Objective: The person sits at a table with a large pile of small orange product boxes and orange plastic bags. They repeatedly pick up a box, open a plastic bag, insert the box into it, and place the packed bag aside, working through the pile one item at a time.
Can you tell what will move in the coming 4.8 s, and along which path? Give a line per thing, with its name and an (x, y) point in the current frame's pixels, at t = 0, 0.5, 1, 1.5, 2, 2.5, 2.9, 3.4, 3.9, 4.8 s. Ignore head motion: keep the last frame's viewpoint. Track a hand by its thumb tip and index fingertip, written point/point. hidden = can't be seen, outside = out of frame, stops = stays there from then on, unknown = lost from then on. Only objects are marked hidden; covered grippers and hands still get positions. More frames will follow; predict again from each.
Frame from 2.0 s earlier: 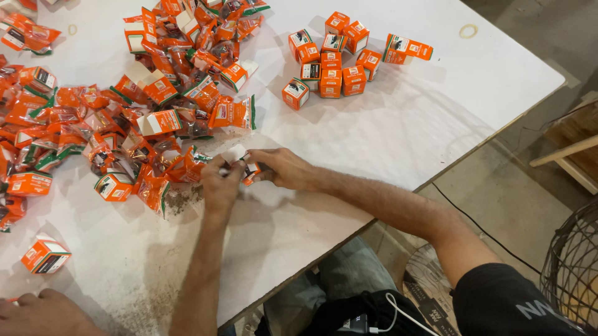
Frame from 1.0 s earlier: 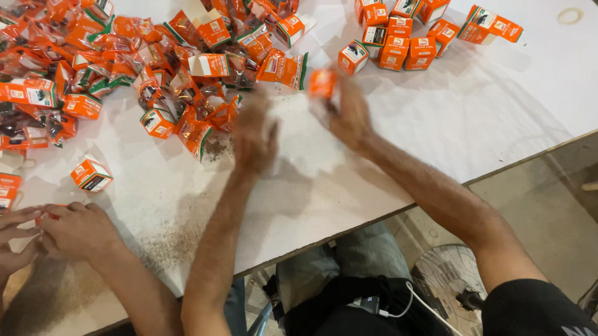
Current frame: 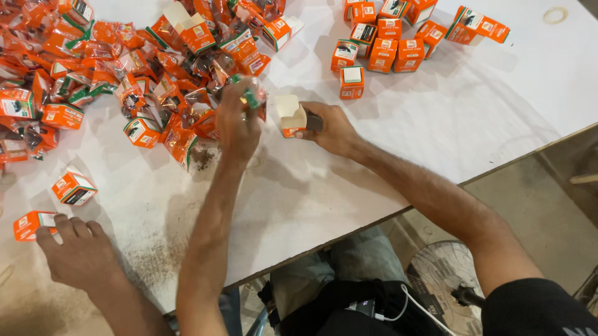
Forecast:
small orange product box: (293, 121) (280, 119) (281, 124) (283, 126) (280, 127) (279, 133) (283, 134) (284, 135) (289, 138) (362, 54)
small orange product box: (278, 33) (278, 33) (278, 33) (278, 33) (278, 33) (278, 33) (278, 33) (278, 33) (278, 33) (303, 96)
orange plastic bag with part: (248, 96) (280, 125) (280, 123) (287, 125) (281, 126) hidden hidden hidden hidden hidden
left hand: (261, 101)/(257, 87) (289, 141)/(281, 125) (282, 125)/(275, 115) (290, 132)/(287, 125) (284, 127)/(265, 115) (266, 126)/(269, 126) (273, 128)/(274, 119) (282, 142)/(281, 132) (281, 150)/(284, 146) (270, 73)/(259, 36)
right hand: (296, 136)/(295, 104) (288, 148)/(284, 117) (286, 147)/(283, 115) (290, 148)/(287, 115) (289, 147)/(282, 113) (292, 146)/(279, 121) (292, 149)/(286, 124) (290, 149)/(297, 119) (293, 148)/(281, 108) (301, 110)/(306, 82)

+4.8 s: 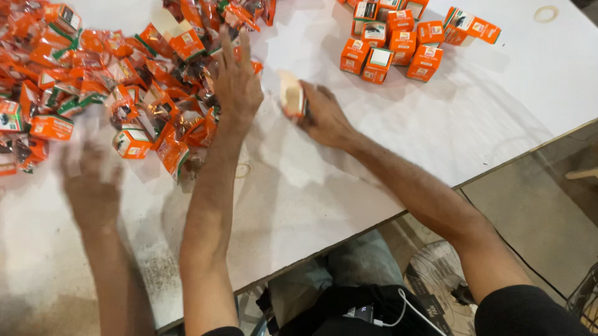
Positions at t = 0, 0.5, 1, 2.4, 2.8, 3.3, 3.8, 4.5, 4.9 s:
small orange product box: (295, 101) (279, 130) (272, 128) (271, 139) (273, 142) (272, 141) (276, 139) (332, 51) (332, 51)
small orange product box: (133, 143) (133, 143) (133, 143) (133, 143) (133, 143) (133, 143) (133, 143) (258, 153) (262, 152)
orange plastic bag with part: (245, 67) (245, 122) (271, 127) hidden hidden hidden hidden hidden hidden
orange plastic bag with part: hidden hidden hidden (212, 134) (212, 134) (212, 134) (212, 134) (212, 134) (226, 130)
left hand: (262, 78)/(249, 41) (256, 124)/(246, 117) (276, 140)/(267, 122) (262, 128)/(260, 126) (267, 130)/(269, 128) (273, 144)/(269, 132) (269, 158)/(272, 145) (270, 153)/(256, 127) (238, 133)/(223, 117)
right hand: (294, 115)/(298, 87) (284, 146)/(278, 121) (280, 154)/(272, 126) (282, 156)/(273, 121) (282, 154)/(273, 129) (280, 153)/(284, 129) (284, 153)/(275, 119) (278, 143)/(275, 109) (272, 163)/(268, 117)

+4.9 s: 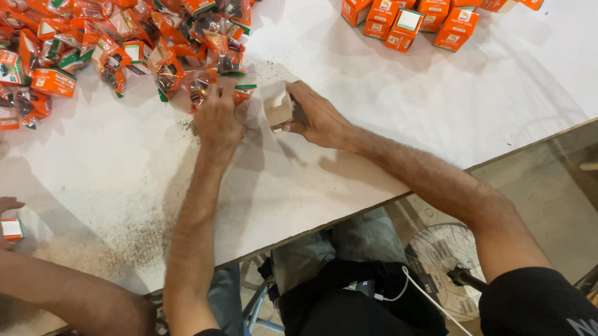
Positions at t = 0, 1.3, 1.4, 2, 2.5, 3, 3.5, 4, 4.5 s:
small orange product box: (278, 110) (279, 113) (278, 113) (281, 112) (287, 115) (345, 25) stops
small orange product box: outside outside outside outside outside outside (295, 84) (294, 99) (285, 100)
orange plastic bag with part: (199, 89) (277, 114) (276, 114) hidden hidden hidden hidden hidden hidden
orange plastic bag with part: (235, 93) (241, 106) (241, 106) (241, 106) (241, 106) (241, 106) (241, 106) (254, 102) (284, 105)
left hand: (247, 98)/(232, 79) (262, 108)/(263, 103) (261, 107)/(266, 103) (281, 123)/(280, 109) (279, 129)/(285, 112) (209, 25)/outside (293, 98)/(294, 94) (259, 109)/(257, 92) (290, 114)/(281, 92)
right hand: (282, 131)/(281, 81) (287, 131)/(279, 104) (287, 130)/(278, 105) (287, 131)/(285, 88) (286, 133)/(278, 83) (311, 82)/(323, 30) (294, 103)/(295, 53) (294, 117)/(292, 76) (294, 122)/(288, 93)

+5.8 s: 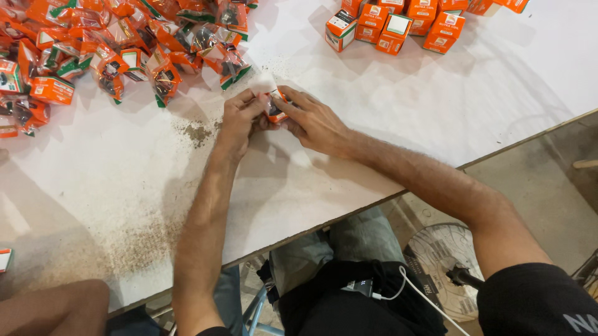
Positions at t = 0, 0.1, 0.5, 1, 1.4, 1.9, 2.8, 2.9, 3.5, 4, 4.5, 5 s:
small orange product box: (276, 106) (277, 110) (279, 106) (276, 109) (348, 2) stops
small orange product box: hidden hidden hidden hidden hidden outside (275, 97) stops
orange plastic bag with part: (229, 67) (229, 67) (229, 67) (229, 67) (229, 67) (229, 67) (242, 99) (263, 106) (272, 99) (269, 100) hidden hidden
left hand: (263, 99)/(270, 99) (274, 100)/(274, 96) (282, 118)/(278, 101) (278, 124)/(276, 112) (230, 29)/(211, 3) outside (256, 111)/(248, 95) (267, 112)/(261, 101) (274, 94)/(259, 81) (257, 96)/(264, 92) (272, 111)/(268, 97) (264, 117)/(262, 100)
right hand: (285, 127)/(273, 97) (288, 121)/(279, 99) (287, 120)/(289, 90) (284, 126)/(273, 84) (336, 31)/outside (299, 66)/(300, 25) (286, 121)/(284, 86) (286, 122)/(283, 91) (283, 125)/(275, 83) (287, 119)/(276, 93) (279, 116)/(280, 83) (285, 117)/(277, 101)

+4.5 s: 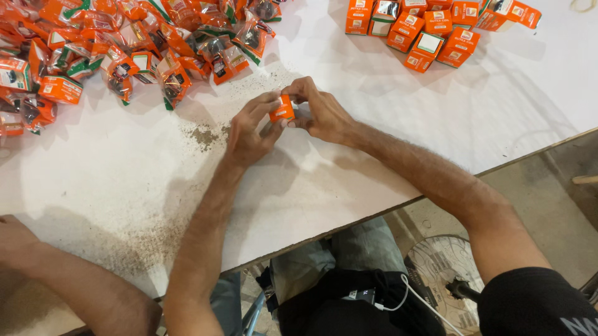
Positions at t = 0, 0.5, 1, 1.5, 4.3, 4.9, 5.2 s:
small orange product box: (283, 108) (282, 109) (280, 108) (287, 141) (382, 28) stops
small orange product box: (144, 65) (144, 65) (184, 90) (221, 113) (341, 10) stops
small orange product box: hidden hidden hidden hidden hidden (308, 88) (297, 98)
left hand: (280, 119)/(277, 105) (272, 125)/(270, 108) (163, 70)/(148, 44) (222, 141)/(217, 125) unknown
right hand: (287, 124)/(289, 92) (293, 125)/(286, 109) (293, 126)/(274, 96) (286, 154)/(271, 127) (305, 77)/(300, 45) (299, 107)/(308, 68) (301, 114)/(301, 75)

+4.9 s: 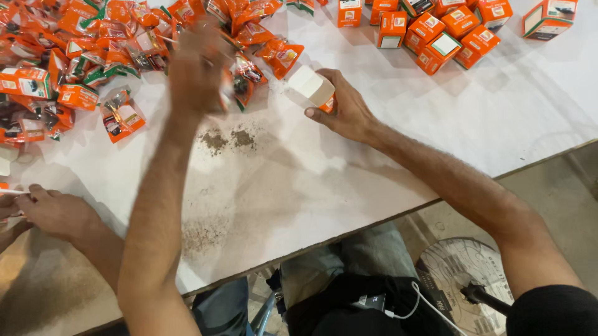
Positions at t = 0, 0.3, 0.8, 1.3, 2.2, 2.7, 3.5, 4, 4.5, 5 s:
small orange product box: (317, 91) (306, 102) (312, 118) (305, 115) (298, 124) (299, 121) (299, 120) (362, 28) stops
small orange product box: hidden (201, 61) (224, 99) (224, 99) (224, 99) (224, 99) (224, 99) (303, 112) (316, 94) (316, 115)
orange plastic bag with part: (245, 79) (251, 70) (297, 109) (304, 116) hidden hidden hidden hidden hidden hidden
orange plastic bag with part: (279, 57) (279, 57) (279, 57) (279, 57) (279, 57) (279, 57) (279, 57) (279, 57) (288, 75) (315, 109)
left hand: (231, 52)/(221, 30) (251, 77)/(236, 41) (287, 120)/(286, 110) (301, 116)/(298, 113) (293, 112)/(288, 111) (295, 124)/(296, 114) (295, 130)/(291, 117) (292, 111)/(288, 96) (278, 86)/(282, 67) (304, 120)/(300, 97)
right hand: (308, 111)/(316, 72) (309, 118)/(310, 79) (309, 135)/(301, 108) (304, 139)/(306, 109) (308, 134)/(297, 108) (303, 134)/(309, 107) (307, 134)/(303, 127) (306, 125)/(315, 68) (319, 111)/(318, 79) (310, 131)/(310, 105)

